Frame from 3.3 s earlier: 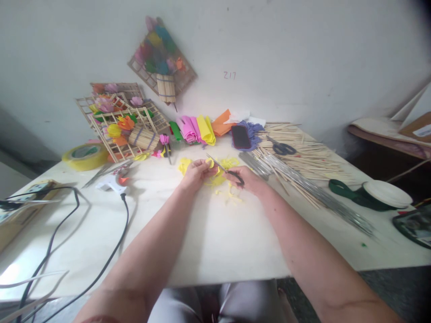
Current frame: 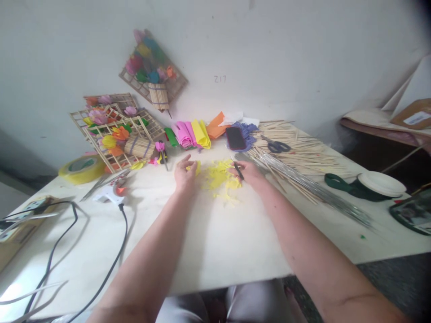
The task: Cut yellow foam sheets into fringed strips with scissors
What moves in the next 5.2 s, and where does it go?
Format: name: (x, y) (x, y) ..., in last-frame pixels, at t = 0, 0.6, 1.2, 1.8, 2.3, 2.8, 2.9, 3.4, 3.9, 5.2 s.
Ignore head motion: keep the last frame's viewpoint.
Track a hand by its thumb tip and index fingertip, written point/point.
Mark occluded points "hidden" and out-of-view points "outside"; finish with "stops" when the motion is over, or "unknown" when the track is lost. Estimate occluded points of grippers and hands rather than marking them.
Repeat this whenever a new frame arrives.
black-handled scissors: (236, 168) (233, 167) (230, 167) (232, 164) (231, 163) (226, 170) stops
small yellow foam piece: hidden hidden hidden (217, 175) (212, 172) (209, 166) stops
left hand: (197, 163)/(197, 165) (195, 167)/(193, 164) (218, 183)/(214, 182) (221, 176)/(216, 173) (217, 170)/(212, 173) (210, 166)/(210, 170) stops

